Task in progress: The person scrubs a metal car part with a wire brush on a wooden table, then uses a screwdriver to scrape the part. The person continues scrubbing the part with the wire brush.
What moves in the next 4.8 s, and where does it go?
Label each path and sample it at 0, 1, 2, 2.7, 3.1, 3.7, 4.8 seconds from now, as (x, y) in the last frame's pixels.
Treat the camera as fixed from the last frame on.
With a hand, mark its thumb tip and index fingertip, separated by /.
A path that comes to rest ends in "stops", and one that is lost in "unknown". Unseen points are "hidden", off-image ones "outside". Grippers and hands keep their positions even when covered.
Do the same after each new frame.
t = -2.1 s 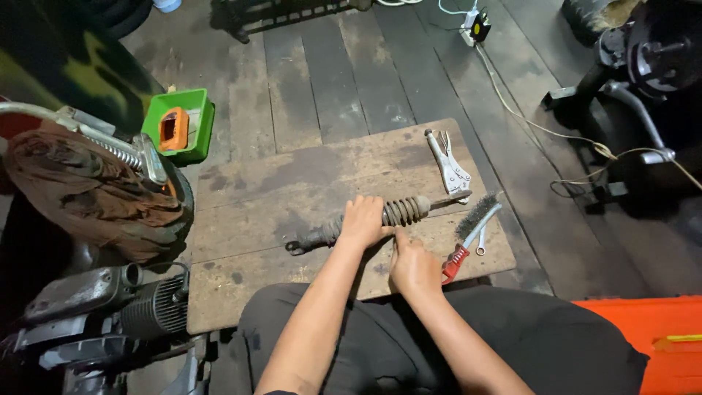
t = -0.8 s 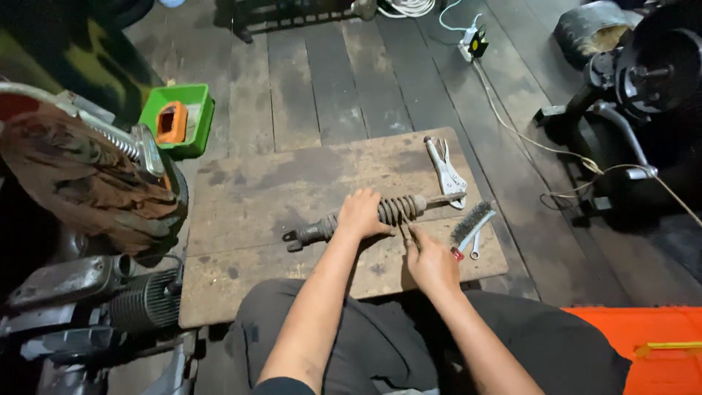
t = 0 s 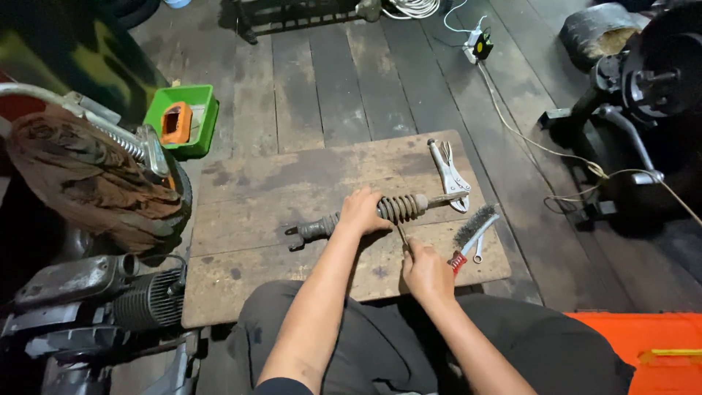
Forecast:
yellow-green handled screwdriver: (404, 238) (393, 233) (390, 233) (385, 235) (395, 255) (426, 214) (418, 218)
right hand: (406, 255)/(408, 246) (400, 250)/(399, 234) (399, 251)/(399, 232) (396, 247)/(396, 224) (403, 244)/(399, 228) (408, 214)/(411, 204) (407, 220)/(410, 221)

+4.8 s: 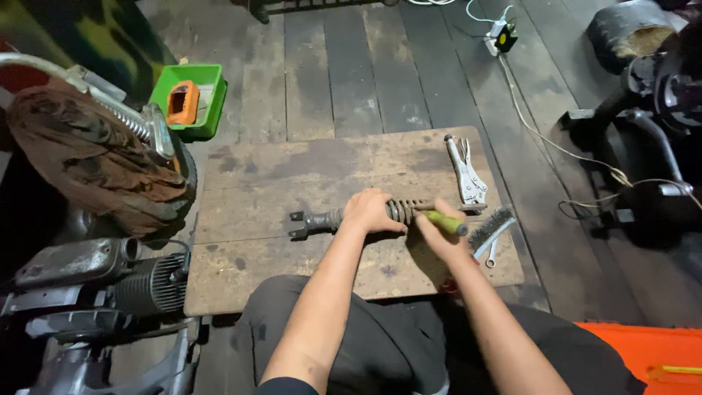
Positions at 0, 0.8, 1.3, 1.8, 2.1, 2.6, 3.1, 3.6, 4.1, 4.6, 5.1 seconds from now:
metal shock absorber with coil spring: (384, 216) (384, 215) (385, 214) (384, 217) (384, 215) (382, 206) stops
yellow-green handled screwdriver: (440, 221) (420, 249) (417, 279) (399, 296) stops
red-handled wire brush: (482, 241) (482, 241) (482, 241) (489, 240) (484, 245) (480, 250) (410, 206) (408, 220) (387, 202) (412, 196) (408, 208)
left hand: (406, 231)/(391, 206) (403, 228)/(391, 203) (402, 230)/(391, 203) (406, 233)/(392, 198) (404, 233)/(387, 204) (400, 226)/(383, 187) (401, 227)/(385, 193) (401, 224)/(386, 196) (382, 213)/(372, 187) (384, 211)/(373, 188) (402, 212)/(387, 185)
right hand: (421, 218)/(424, 218) (405, 225)/(414, 227) (415, 250)/(419, 239) (439, 254)/(448, 251) (452, 272)/(479, 266) (466, 253)/(465, 259) (407, 231)/(417, 203) (416, 253)/(420, 225) (395, 226)/(399, 201) (414, 224)/(420, 198) (417, 233)/(422, 214)

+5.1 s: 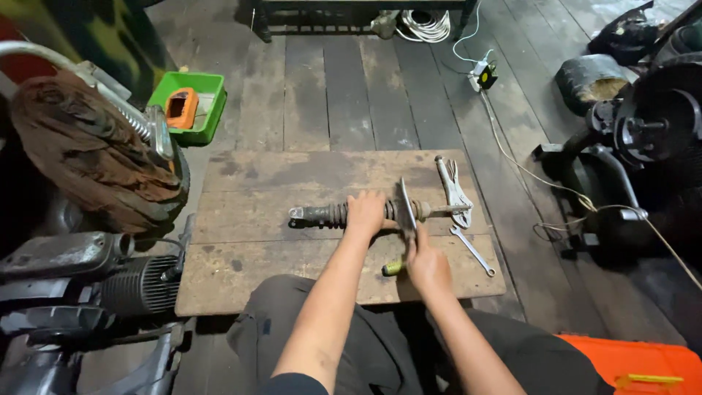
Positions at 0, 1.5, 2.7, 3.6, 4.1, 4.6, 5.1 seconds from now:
red-handled wire brush: (408, 217) (402, 206) (412, 224) (410, 218) (413, 224) (408, 203) (432, 210)
right hand: (411, 243)/(416, 226) (410, 231)/(411, 206) (418, 257)/(422, 229) (416, 252)/(415, 220) (419, 255)/(417, 229) (411, 226)/(411, 203) (435, 244)/(437, 218)

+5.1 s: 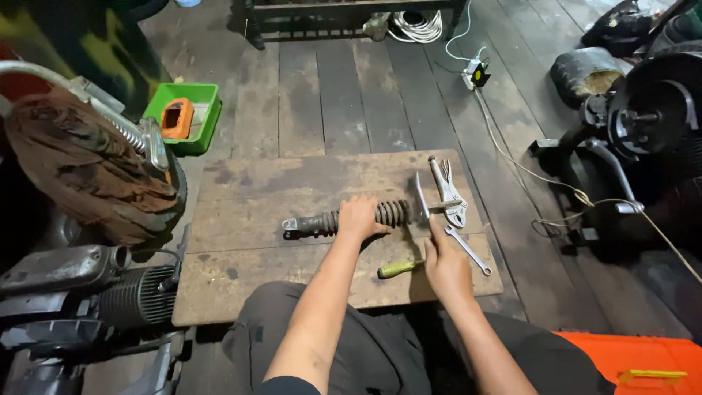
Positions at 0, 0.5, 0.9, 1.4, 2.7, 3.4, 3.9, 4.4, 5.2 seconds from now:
red-handled wire brush: (423, 211) (418, 237) (410, 209) (416, 222) (414, 219) (393, 206) (399, 213) (400, 220) (401, 226)
left hand: (390, 231)/(373, 209) (392, 233)/(372, 211) (386, 231)/(373, 208) (389, 240)/(376, 214) (390, 228)/(374, 196) (387, 232)/(373, 209) (388, 230)/(375, 207) (390, 232)/(388, 198) (388, 231)/(379, 201)
right hand: (427, 245)/(428, 219) (427, 271)/(428, 242) (412, 236)/(414, 211) (421, 251)/(424, 227) (417, 252)/(421, 224) (399, 236)/(403, 211) (406, 242)/(407, 215) (405, 250)/(409, 223) (405, 255)/(411, 228)

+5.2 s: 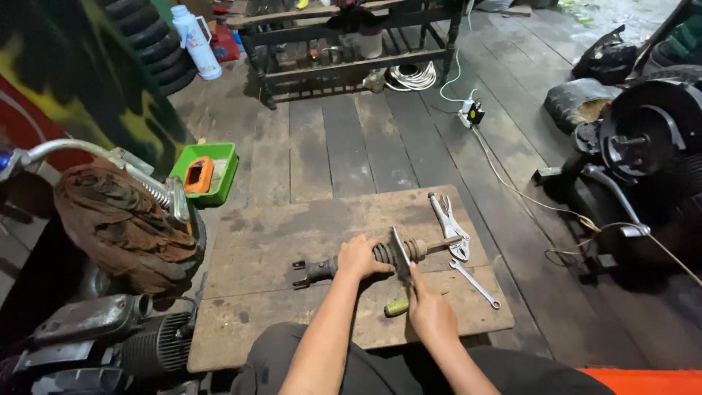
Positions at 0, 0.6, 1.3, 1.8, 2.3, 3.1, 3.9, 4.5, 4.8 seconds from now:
red-handled wire brush: (404, 262) (408, 269) (418, 255) (415, 267) (414, 260) (412, 256) (416, 268) stops
right hand: (410, 291)/(414, 264) (414, 304)/(418, 274) (430, 285)/(429, 260) (421, 300)/(426, 272) (422, 287)/(422, 262) (420, 281)/(422, 255) (424, 299)/(427, 271) stops

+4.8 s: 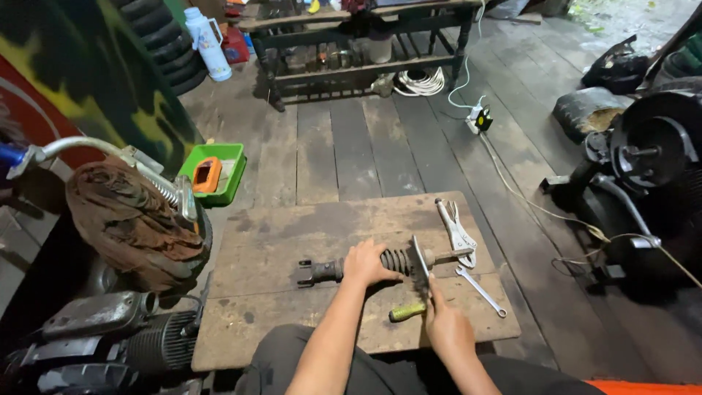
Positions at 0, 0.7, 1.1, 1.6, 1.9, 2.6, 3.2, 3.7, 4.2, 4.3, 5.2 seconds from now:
red-handled wire brush: (422, 272) (425, 275) (425, 275) (424, 252) (432, 281) (429, 271) (442, 274) (437, 278) (427, 272) (426, 272) (430, 284)
right hand: (427, 302)/(431, 274) (429, 307)/(435, 279) (431, 311)/(432, 281) (427, 280)/(427, 255) (435, 314)/(442, 286) (433, 306)/(439, 276) (451, 308)/(453, 280) (445, 311)/(449, 285) (432, 303)/(436, 275) (431, 305)/(435, 274) (438, 321)/(440, 291)

